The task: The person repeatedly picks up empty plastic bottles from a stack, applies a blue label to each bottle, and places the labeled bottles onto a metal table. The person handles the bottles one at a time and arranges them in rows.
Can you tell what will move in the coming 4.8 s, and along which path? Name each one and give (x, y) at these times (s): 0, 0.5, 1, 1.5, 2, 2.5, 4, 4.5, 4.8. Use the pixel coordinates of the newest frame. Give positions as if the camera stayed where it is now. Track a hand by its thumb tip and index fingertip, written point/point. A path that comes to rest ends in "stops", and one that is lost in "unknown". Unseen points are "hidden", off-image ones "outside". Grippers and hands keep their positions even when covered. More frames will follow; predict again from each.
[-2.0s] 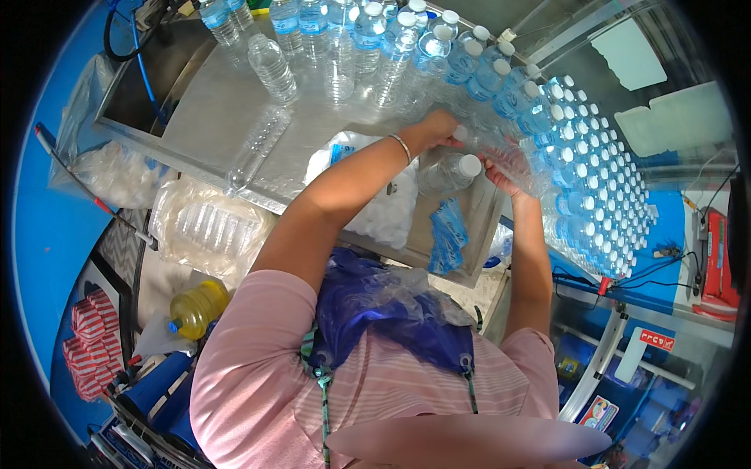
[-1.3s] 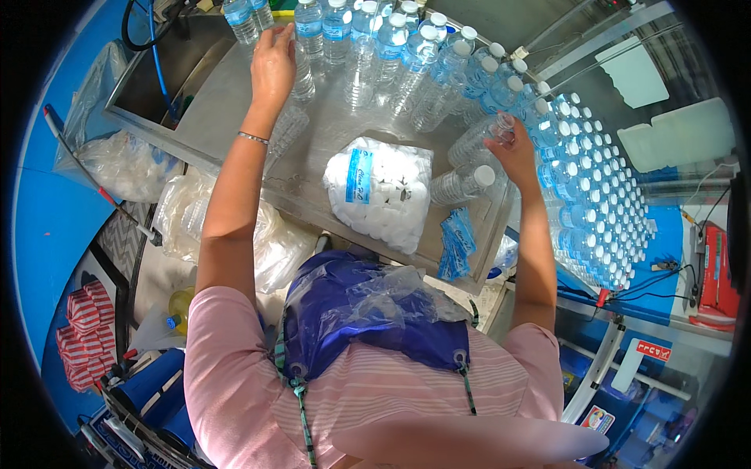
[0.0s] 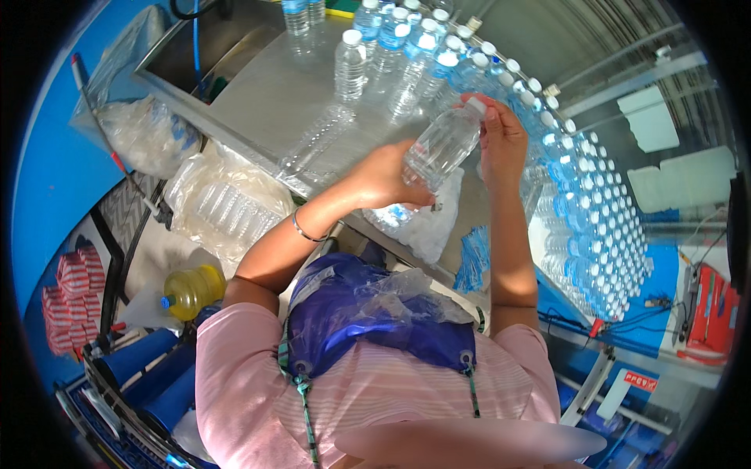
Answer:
clear water bottle with white cap: (444, 145) (386, 168) (371, 115) (356, 119) (356, 119) (364, 105) (340, 18) (358, 5) (358, 5)
blue label sleeve: (399, 212) (399, 212) (398, 182) (380, 161) (381, 135) (363, 102) (340, 22) (356, 8) (356, 8)
blue label sleeve: hidden hidden hidden hidden hidden hidden (417, 189) (413, 132) (372, 98)
left hand: (428, 207)/(439, 172) (367, 212)/(361, 164) (377, 140)/(345, 108) (384, 156)/(394, 158) (374, 141)/(371, 137) (374, 122)/(346, 76) (348, 40)/(333, 25) (330, 13)/(323, 4) (363, 99)/(376, 101)
right hand: (485, 105)/(473, 93) (420, 107)/(425, 119) (398, 180)/(411, 162) (380, 188)/(387, 169) (397, 133)/(401, 129) (406, 116)/(404, 103) (425, 189)/(425, 182) (422, 133)/(424, 127) (381, 102)/(388, 95)

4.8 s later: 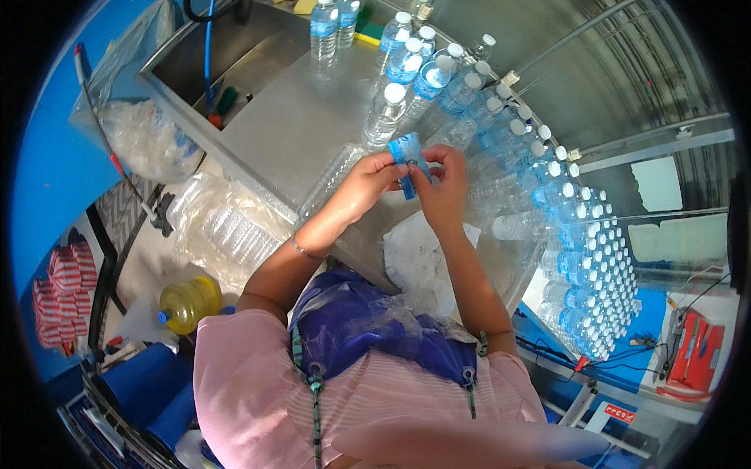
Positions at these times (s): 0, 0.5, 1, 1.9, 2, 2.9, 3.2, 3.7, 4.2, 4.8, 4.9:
clear water bottle with white cap: (384, 116) (382, 106) (387, 110) (396, 219) (400, 204) (353, 50) (361, 31) (369, 30) (375, 39) stops
empty clear plastic bottle: (332, 182) (332, 182) (332, 182) (332, 182) (332, 182) (332, 182) (332, 182) (332, 182) (334, 182) (509, 253) (522, 260)
blue label sleeve: (408, 162) (406, 102) (380, 113) (399, 222) (403, 206) (353, 57) (361, 36) (369, 31) (376, 36) stops
left hand: (400, 165)/(412, 166) (393, 117)/(374, 71) (396, 133)/(374, 86) (370, 242)/(425, 227) (387, 245)/(403, 185) (361, 77)/(339, 55) (369, 55)/(345, 37) (363, 51)/(344, 32) (334, 194)/(329, 152) (440, 221)/(443, 219) (435, 221)/(440, 215)
right hand: (416, 167)/(424, 160) (423, 100)/(424, 90) (393, 99)/(393, 79) (474, 147)/(467, 146) (459, 133)/(458, 140) (436, 262)/(439, 256) (437, 266)/(439, 260) (438, 265)/(437, 258) (443, 259)/(446, 250) (473, 259)/(502, 244) (489, 260)/(516, 250)

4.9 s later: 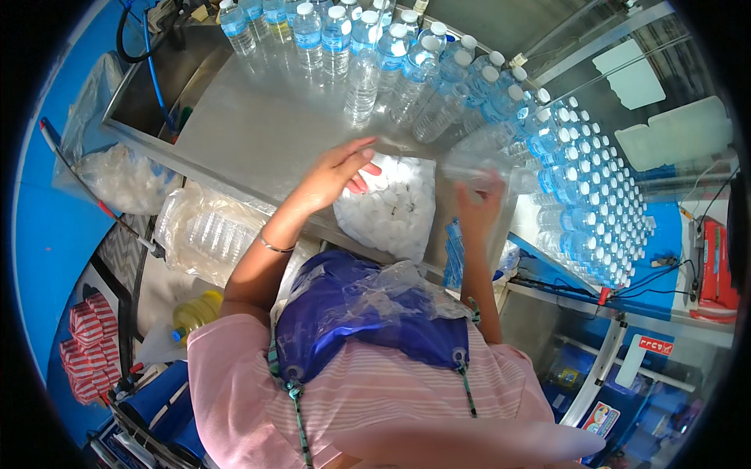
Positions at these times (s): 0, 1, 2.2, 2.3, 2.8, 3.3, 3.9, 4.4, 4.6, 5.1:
empty clear plastic bottle: (487, 176) hidden hidden hidden hidden hidden (477, 136) stops
empty clear plastic bottle: hidden hidden hidden hidden (193, 264) (190, 176) (246, 154) stops
empty clear plastic bottle: hidden hidden hidden hidden (217, 274) (223, 182) (300, 143) (290, 92) (302, 67) (370, 68)
empty clear plastic bottle: hidden hidden hidden hidden hidden (248, 167) (504, 185) (506, 186) (496, 175) (496, 175)
clear water bottle: (363, 89) (363, 89) (363, 89) (363, 89) (363, 89) (363, 89) (363, 89) (363, 89) (363, 89) (357, 104)
white bottle cap: hidden hidden hidden hidden hidden hidden hidden hidden (422, 194) (392, 183)
left hand: (360, 151)/(373, 147) (253, 254)/(252, 248) (269, 269)/(277, 265) (262, 267)/(266, 261) (197, 282)/(208, 262) (215, 228)/(207, 198) (299, 161)/(279, 128) (279, 81)/(292, 93) (288, 63)/(303, 79) (374, 92)/(347, 59)
right hand: (451, 186)/(480, 169) (270, 263)/(262, 258) (296, 255)/(297, 254) (295, 254)/(295, 253) (276, 258)/(273, 242) (281, 187)/(281, 156) (502, 195)/(520, 191) (507, 194)/(524, 191) (420, 200)/(420, 186) (398, 190)/(395, 180)

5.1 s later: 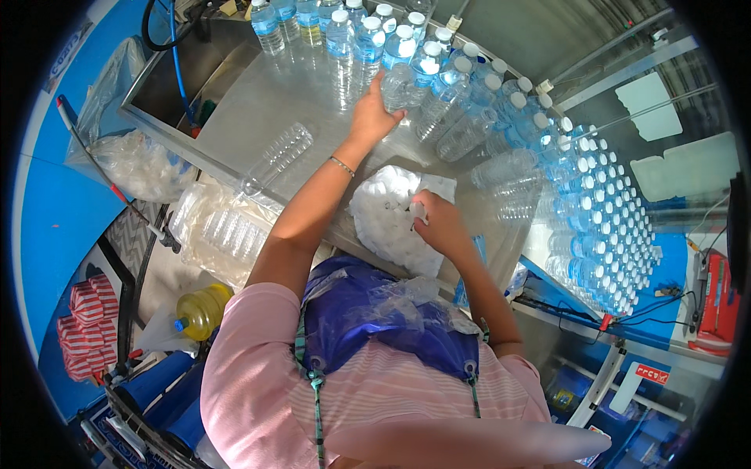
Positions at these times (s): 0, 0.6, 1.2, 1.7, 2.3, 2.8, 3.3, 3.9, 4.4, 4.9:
clear plastic bottle: (466, 134) (466, 134) (466, 134) (466, 134) (466, 134) (466, 134) (466, 134) (503, 173) (469, 150) (437, 142)
empty clear plastic bottle: (505, 169) (505, 169) (505, 169) (505, 169) (505, 169) (505, 169) (505, 169) (515, 223) (503, 176) (507, 159)
empty clear plastic bottle: (399, 86) (347, 80) (392, 89) (386, 99) (389, 100) (409, 108) (396, 97) stops
clear water bottle: (385, 117) (377, 145) (375, 142) (376, 141) (322, 90) stops
white bottle cap: (418, 211) (391, 100) (385, 112) (378, 123) (315, 64) stops
left hand: (401, 111)/(377, 76) (367, 157)/(361, 114) (390, 114)/(384, 83) (380, 170)/(372, 125) (336, 122)/(317, 109) (319, 105)/(328, 97) (391, 130)/(375, 92) (471, 187)/(474, 152) (456, 170)/(444, 134) (402, 184)/(403, 159)
right hand: (418, 213)/(416, 203) (397, 102)/(390, 94) (402, 130)/(388, 109) (395, 90)/(426, 61) (391, 86)/(416, 60) (405, 100)/(386, 110) (389, 104)/(424, 69) (514, 215)/(549, 192) (503, 168)/(531, 151) (506, 157)/(533, 141)

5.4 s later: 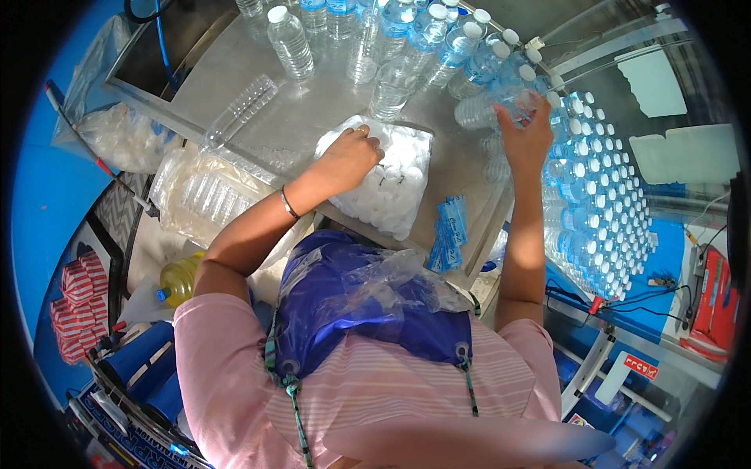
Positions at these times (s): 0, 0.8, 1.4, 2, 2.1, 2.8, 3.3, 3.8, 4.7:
clear plastic bottle: (397, 84) (397, 84) (397, 84) (397, 75) (397, 74) (394, 87) (396, 81) (400, 79) (273, 95)
empty clear plastic bottle: (493, 110) (484, 191) (481, 122) (477, 119) (477, 119) (477, 119) hidden hidden hidden
blue label sleeve: hidden hidden hidden (454, 216) (454, 216) (394, 166) (439, 72) (386, 78) (246, 86)
white bottle cap: hidden (472, 134) (414, 65) (411, 66) (408, 69) (415, 66) (410, 65) (416, 70) (321, 38)
left hand: (362, 160)/(370, 157) (475, 128)/(478, 131) (420, 84)/(434, 65) (417, 85)/(428, 62) (409, 86)/(423, 64) (410, 162)/(425, 151) (394, 103)/(385, 59) (405, 108)/(397, 54) (258, 143)/(293, 113)
right hand: (494, 108)/(525, 92) (507, 156)/(500, 144) (487, 120)/(519, 105) (458, 219)/(460, 214) (459, 218)/(462, 214) (417, 150)/(425, 143) (451, 84)/(457, 76) (400, 76)/(402, 54) (323, 31)/(339, 41)

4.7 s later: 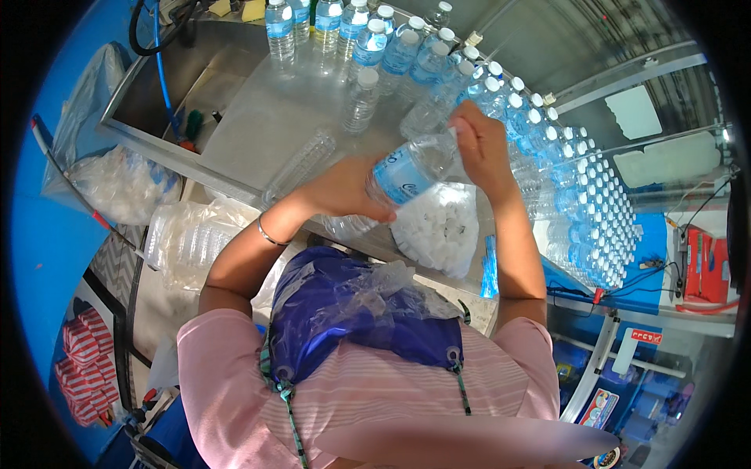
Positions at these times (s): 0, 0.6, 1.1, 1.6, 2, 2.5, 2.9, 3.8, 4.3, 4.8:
clear plastic bottle: (401, 176) (367, 176) (297, 56) (309, 28) stops
clear water bottle: (360, 101) (360, 101) (360, 101) (357, 103) (379, 98) (371, 151) (372, 173) (378, 78) stops
blue label sleeve: (401, 175) (365, 176) (297, 64) (308, 34) stops
blue label sleeve: hidden hidden hidden hidden hidden hidden hidden (494, 250) (418, 151) (390, 95)
white bottle cap: (367, 76) (367, 76) (367, 76) (369, 80) (394, 43) (424, 82) (438, 110) (386, 56) stops
white bottle cap: (458, 134) (409, 123) (300, 33) (314, 6) (309, 2) stops
left hand: (386, 221)/(402, 188) (359, 221)/(355, 170) (313, 80)/(291, 60) (327, 48)/(290, 36) (382, 150)/(389, 116) (370, 183)/(392, 160) (374, 200)/(404, 183) (384, 99)/(359, 74) (416, 146)/(427, 140) (374, 103)/(353, 91)
right hand: (455, 124)/(453, 128) (410, 114)/(403, 119) (363, 91)/(367, 66) (363, 92)/(371, 73) (417, 57)/(401, 43) (425, 93)/(425, 100) (442, 111)/(432, 113) (499, 255)/(501, 250) (422, 157)/(432, 148) (402, 93)/(405, 91)

